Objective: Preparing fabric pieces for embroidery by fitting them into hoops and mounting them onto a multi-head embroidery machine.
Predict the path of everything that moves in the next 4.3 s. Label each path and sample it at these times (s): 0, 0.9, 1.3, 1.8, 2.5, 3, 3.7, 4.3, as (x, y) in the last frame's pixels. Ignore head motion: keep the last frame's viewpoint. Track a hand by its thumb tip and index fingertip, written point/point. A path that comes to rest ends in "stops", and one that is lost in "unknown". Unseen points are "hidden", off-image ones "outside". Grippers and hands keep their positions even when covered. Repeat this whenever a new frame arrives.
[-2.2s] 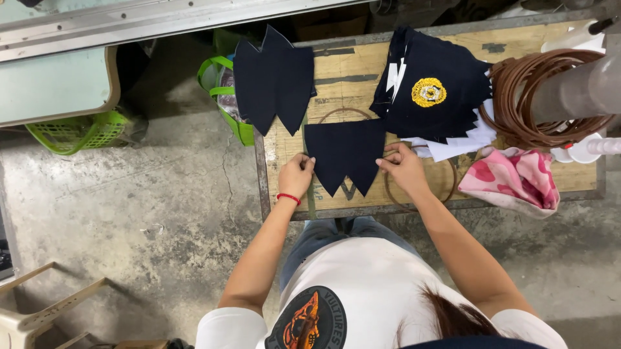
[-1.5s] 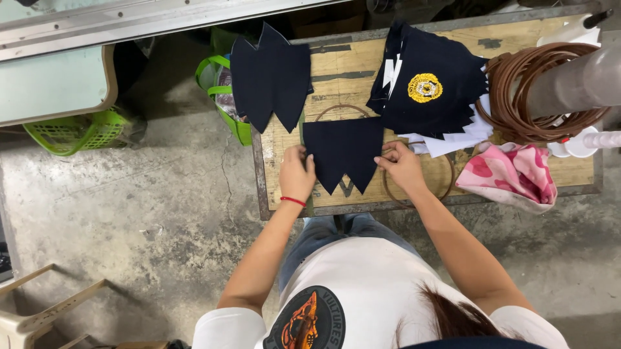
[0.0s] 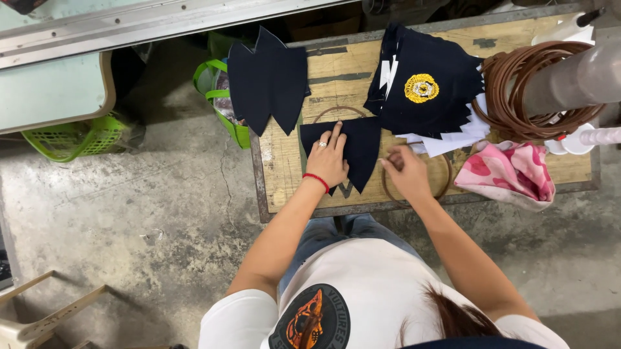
brown outer embroidery hoop: (416, 174) (343, 139) (393, 160) (429, 167) stops
brown inner embroidery hoop: hidden hidden hidden hidden (394, 82) (340, 141) stops
left hand: (344, 164)/(344, 137) (305, 157)/(305, 137) (298, 159)/(299, 140) (299, 160)/(302, 146) (288, 151)/(291, 135) (316, 158)/(309, 137) (313, 154)/(309, 130) (327, 169)/(308, 130)
right hand: (380, 165)/(390, 155) (349, 176)/(346, 173) (382, 202)/(380, 196) (480, 136)/(495, 125) (415, 134)/(404, 132) (356, 172)/(352, 163) (369, 158)/(365, 131) (351, 169)/(363, 138)

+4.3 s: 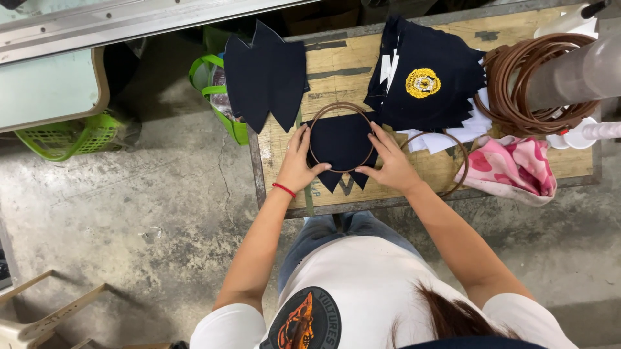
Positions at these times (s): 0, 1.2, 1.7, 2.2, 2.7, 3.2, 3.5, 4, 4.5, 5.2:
navy fabric panel: (341, 147) (342, 144) (344, 144) (342, 144) (342, 145) (342, 145) (339, 147) (340, 156) (431, 297) outside
brown outer embroidery hoop: (341, 137) (342, 134) (343, 135) (343, 134) (342, 135) (341, 139) (339, 143) (340, 153) (441, 304) outside
brown inner embroidery hoop: (341, 139) (342, 135) (343, 135) (343, 135) (342, 136) (341, 139) (339, 143) (340, 153) (441, 304) outside
left hand: (329, 167)/(310, 128) (329, 170)/(310, 125) (328, 171)/(313, 132) (327, 174)/(311, 127) (327, 176)/(311, 128) (323, 166)/(309, 124) (326, 171)/(296, 131) (315, 159)/(313, 137) (412, 270)/(426, 242) outside
right hand: (354, 167)/(366, 135) (353, 165)/(366, 144) (356, 165)/(363, 145) (355, 160)/(358, 147) (356, 162)/(359, 149) (357, 167)/(358, 148) (364, 159)/(376, 140) (359, 180)/(372, 170) outside/(439, 345) outside

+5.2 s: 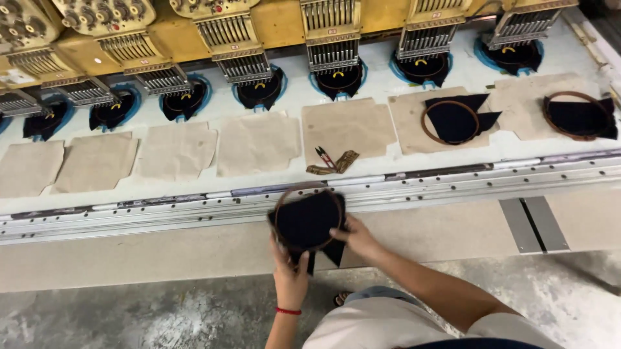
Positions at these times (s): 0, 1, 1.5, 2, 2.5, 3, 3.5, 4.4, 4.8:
left hand: (305, 254)/(272, 234) outside outside outside outside outside outside outside outside

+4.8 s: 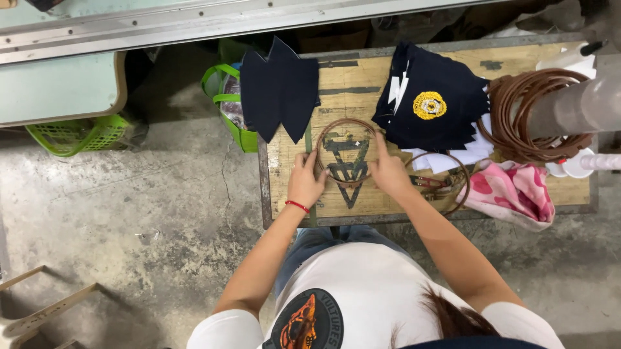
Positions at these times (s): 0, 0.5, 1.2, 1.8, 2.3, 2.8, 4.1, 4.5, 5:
brown inner embroidery hoop: (348, 151) (454, 145) (449, 149) stops
navy fabric panel: hidden (282, 92) (315, 118) (350, 160) (349, 163) (350, 163) (356, 164) stops
left hand: (328, 172)/(317, 148) (317, 113)/(305, 93) (335, 133)/(332, 133) (319, 159)/(307, 143) (320, 169)/(308, 156) (321, 169)/(309, 155) (349, 168)/(353, 148) stops
right hand: (374, 164)/(377, 132) (480, 164)/(504, 140) (406, 169)/(396, 169) (379, 167)/(380, 168) (377, 166)/(382, 169) (379, 165)/(383, 169) (382, 169)/(386, 160) (383, 172)/(393, 149) (412, 177)/(424, 173)

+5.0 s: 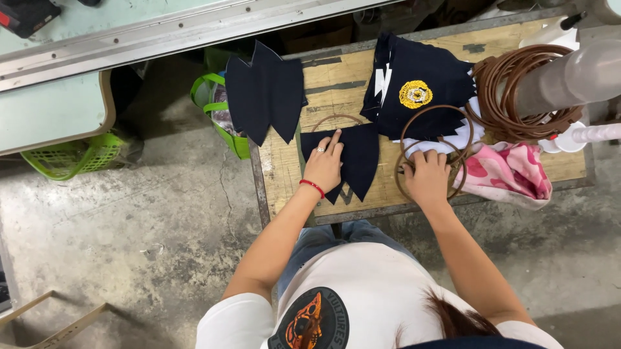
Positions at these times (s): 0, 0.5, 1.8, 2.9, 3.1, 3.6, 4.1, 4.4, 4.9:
brown inner embroidery hoop: (437, 138) (343, 148) stops
left hand: (339, 165)/(341, 145) (301, 148)/(304, 135) (328, 169)/(309, 133) (327, 179)/(309, 135) (326, 179)/(309, 135) (325, 182)/(309, 135) (323, 180)/(311, 140) (326, 175)/(304, 134) (314, 160)/(304, 158)
right hand: (404, 166)/(415, 160) (366, 181)/(359, 179) (367, 164)/(357, 139) (359, 172)/(357, 141) (359, 172)/(355, 144) (359, 168)/(355, 149) (360, 167)/(354, 149) (360, 166)/(363, 141) (365, 154)/(374, 147)

